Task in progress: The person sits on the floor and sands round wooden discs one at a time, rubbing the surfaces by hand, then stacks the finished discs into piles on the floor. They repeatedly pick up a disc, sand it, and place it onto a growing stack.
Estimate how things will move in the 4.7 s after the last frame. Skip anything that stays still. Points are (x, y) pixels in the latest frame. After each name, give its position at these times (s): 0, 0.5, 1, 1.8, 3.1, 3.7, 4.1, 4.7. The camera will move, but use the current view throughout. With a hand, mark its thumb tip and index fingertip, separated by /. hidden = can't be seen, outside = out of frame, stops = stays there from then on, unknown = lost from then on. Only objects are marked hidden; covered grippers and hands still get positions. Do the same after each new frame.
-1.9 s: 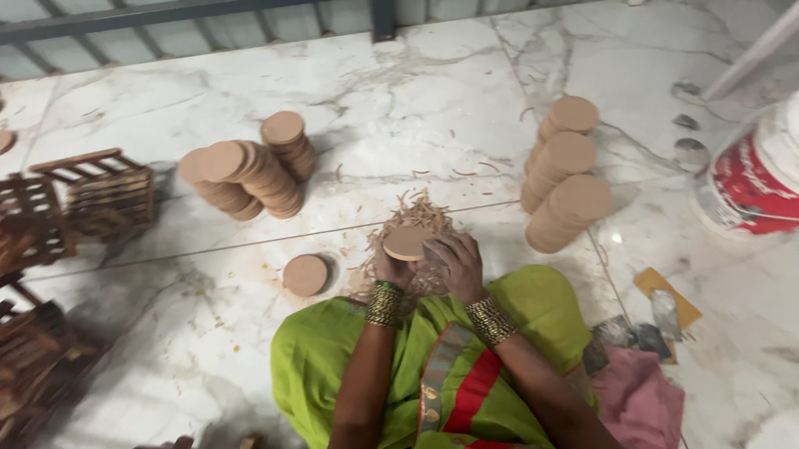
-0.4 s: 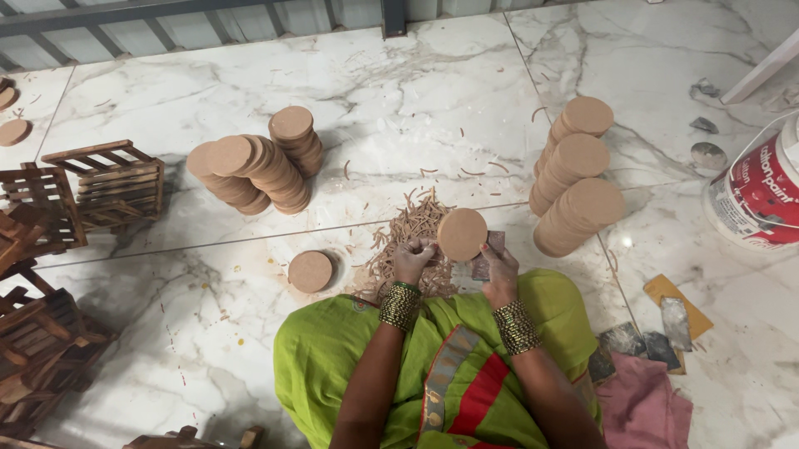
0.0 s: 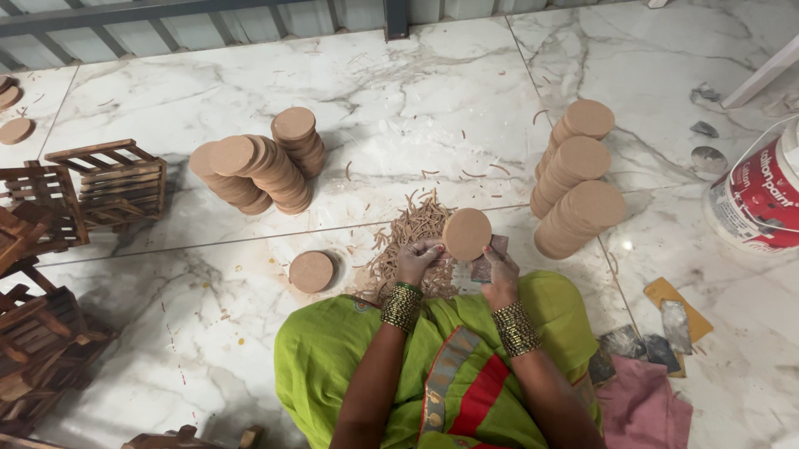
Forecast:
round wooden disc: (467, 233) (522, 212) (604, 205) (595, 203) (602, 222) (597, 293) stops
piece of sandpaper: (492, 257) (558, 237) (632, 235) (615, 231) (620, 258) (663, 309) (457, 273) (442, 273)
left hand: (438, 244)/(441, 239) (393, 224)/(393, 226) (339, 250)/(296, 253) (335, 233)/(307, 233) (398, 244)/(407, 240) (421, 244)/(426, 242) (454, 254)/(462, 246) (436, 248)/(442, 239)
right hand: (484, 240)/(484, 234) (546, 230)/(553, 223) (620, 220)/(631, 217) (599, 219)/(629, 212) (614, 245)/(621, 241) (645, 286)/(663, 295) (457, 266)/(467, 269) (508, 253)/(500, 251)

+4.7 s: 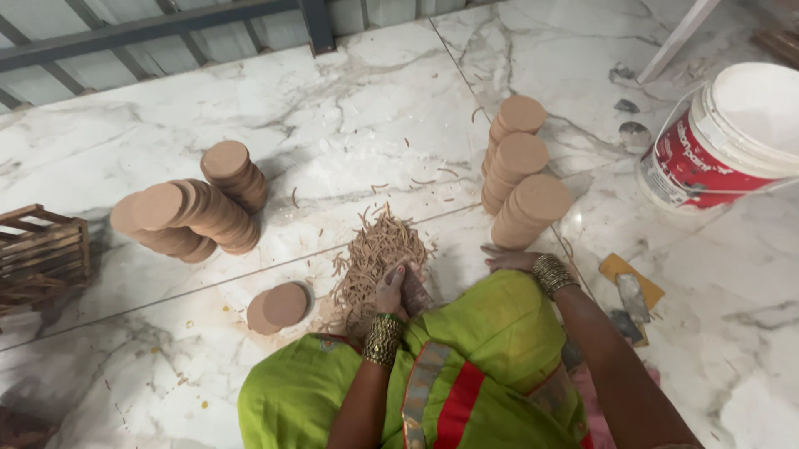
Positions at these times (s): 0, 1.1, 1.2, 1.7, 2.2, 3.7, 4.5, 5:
piece of sandpaper: (413, 289) (407, 292) (408, 292) (407, 290) (410, 284) (416, 280) (414, 280) (393, 285)
tall stack of wooden discs: (528, 213) (553, 203) (555, 203) (558, 194) (563, 173) (571, 156) (553, 145) (553, 147)
left hand: (403, 265)/(408, 255) (395, 267)/(399, 257) (396, 267)/(401, 257) (396, 267)/(400, 260) (400, 264)/(404, 257) (408, 262)/(412, 254) (404, 262)/(409, 255) (382, 266)/(384, 258)
right hand: (475, 258)/(466, 257) (510, 221)/(515, 215) (511, 223)/(527, 215) (512, 215)/(551, 209) (534, 192)/(557, 186) (566, 185)/(562, 176) (535, 177)/(543, 165) (531, 285)/(555, 250)

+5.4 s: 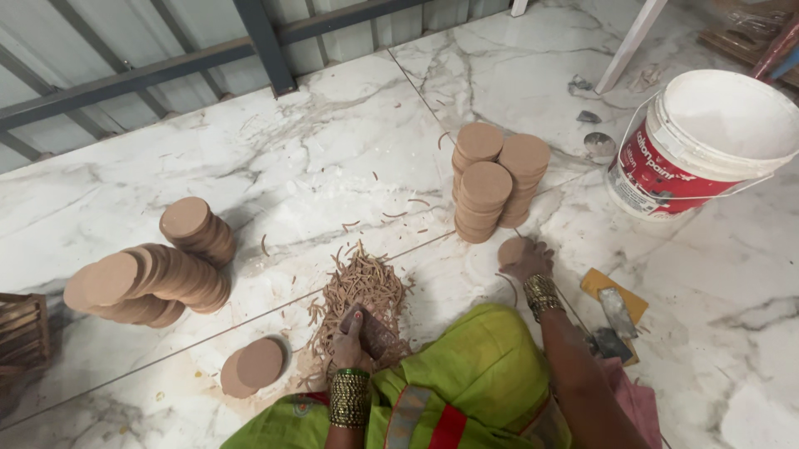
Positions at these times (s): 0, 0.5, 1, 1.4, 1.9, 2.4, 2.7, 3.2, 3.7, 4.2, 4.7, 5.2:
round wooden disc: (260, 363) (260, 363) (260, 363) (260, 363) (260, 363) (263, 347) (307, 289) (339, 321) (338, 318) (341, 296) (372, 306) (524, 255)
piece of sandpaper: (371, 331) (380, 325) (378, 327) (378, 322) (365, 288) (384, 286) (376, 285) (319, 321) (315, 323) (350, 320) (399, 298) (556, 267)
left hand: (359, 314)/(360, 302) (367, 306)/(368, 292) (366, 309)/(367, 295) (364, 306)/(366, 296) (337, 271)/(350, 259) (246, 324)/(225, 336) (293, 287)/(284, 274) (308, 310)/(322, 285) (306, 313)/(319, 291) (309, 307)/(320, 291) (352, 306)/(349, 287) (355, 311)/(348, 292)
right hand: (495, 271)/(527, 232) (493, 191)/(511, 164) (487, 184)/(497, 151) (492, 176)/(494, 153) (361, 308)/(363, 266) (366, 296)/(381, 255) (364, 293)/(366, 260) (322, 348)/(306, 314) (329, 325)/(318, 307) (353, 333)/(334, 307) (374, 307)/(374, 285) (523, 250)/(531, 245)

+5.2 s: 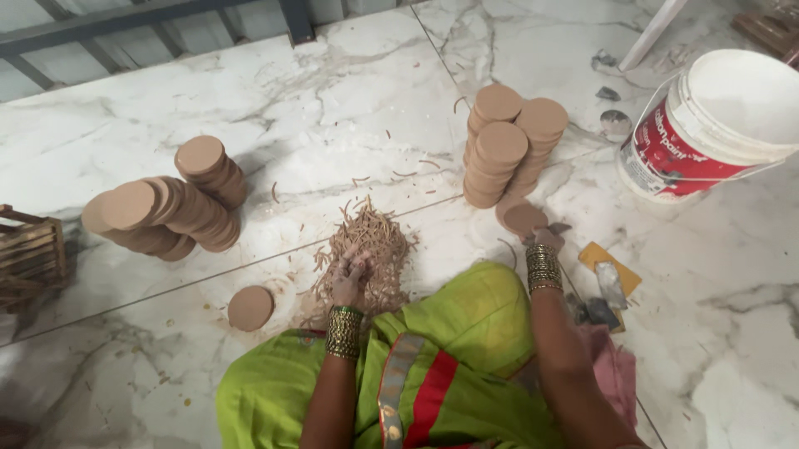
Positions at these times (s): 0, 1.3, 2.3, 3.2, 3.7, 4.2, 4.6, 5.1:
round wooden disc: (526, 220) (520, 202) (515, 195) (515, 195) (515, 195) (515, 195) (518, 193) (510, 183)
piece of sandpaper: (554, 232) (528, 209) (491, 188) (522, 178) (526, 164) (543, 170) (521, 203) (511, 190)
left hand: (361, 254)/(356, 238) (363, 250)/(359, 235) (365, 244)/(363, 230) (364, 249)/(362, 235) (366, 249)/(364, 236) (347, 243)/(344, 233) (277, 269)/(235, 267) (277, 265)/(223, 276)
right hand: (525, 214)/(534, 210) (522, 189)/(515, 190) (495, 170)/(491, 169) (516, 163)/(512, 164) (515, 149)/(515, 151) (525, 165)/(529, 158) (511, 202)/(510, 184) (503, 181)/(506, 165)

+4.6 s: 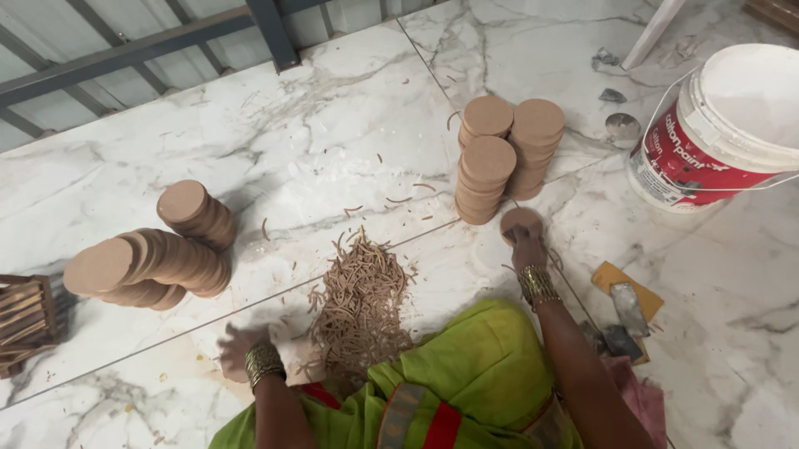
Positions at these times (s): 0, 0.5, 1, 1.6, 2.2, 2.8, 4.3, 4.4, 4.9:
round wooden disc: (521, 226) (511, 214) (514, 216) (514, 216) (509, 217) stops
round wooden disc: (240, 362) (239, 356) (241, 354) (243, 352) (242, 353) (240, 343) (324, 313) (322, 314) (344, 293)
piece of sandpaper: (524, 236) (512, 222) (479, 225) (477, 218) (531, 239) (537, 231) (296, 325) (289, 330) (315, 308)
left hand: (269, 321)/(225, 323) (268, 316)/(213, 333) (270, 317)/(217, 331) (273, 318)/(221, 328) (271, 324)/(215, 335) (253, 306)/(217, 327) (265, 332)/(290, 324) (264, 330)/(289, 321) (293, 306)/(326, 306)
right hand: (514, 235)/(511, 216) (504, 212)/(506, 196) (474, 207)/(484, 203) (475, 200)/(482, 201) (533, 212)/(522, 226) (527, 207)/(522, 211) (283, 345)/(291, 323) (293, 348)/(294, 320) (310, 323)/(310, 304)

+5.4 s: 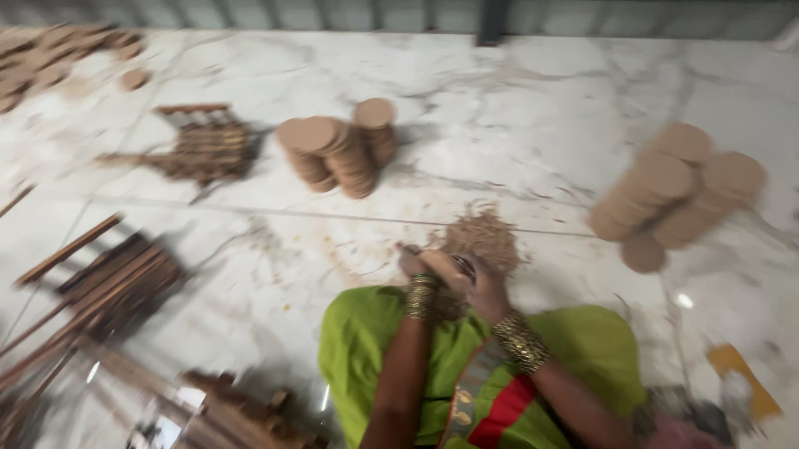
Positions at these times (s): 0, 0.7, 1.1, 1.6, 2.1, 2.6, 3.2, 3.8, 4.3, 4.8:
round wooden disc: (443, 267) (645, 266) (640, 254) stops
piece of sandpaper: (464, 266) (688, 291) (678, 269) (689, 264) (583, 232) (573, 229) (573, 229) (574, 228) (568, 228) (556, 233)
leaning stack of wooden discs: (343, 156) (343, 156) (343, 156) (343, 156) (343, 156) (343, 156) (339, 149) (340, 148) (344, 158) (348, 215)
left hand: (404, 231)/(424, 238) (431, 244)/(437, 243) (438, 241)/(442, 238) (413, 201)/(414, 202) (317, 153)/(331, 138) (306, 135)/(318, 127) (305, 142)/(317, 137) (302, 143)/(314, 138) (299, 153)/(311, 149) (294, 201)/(310, 196)
right hand: (456, 271)/(462, 251) (674, 266)/(676, 269) (662, 249)/(673, 251) (661, 249)/(684, 248) (573, 223)/(574, 215) (569, 215)/(564, 211) (570, 216)/(564, 212) (572, 216)/(565, 214) (566, 213)/(559, 212) (548, 216)/(541, 217)

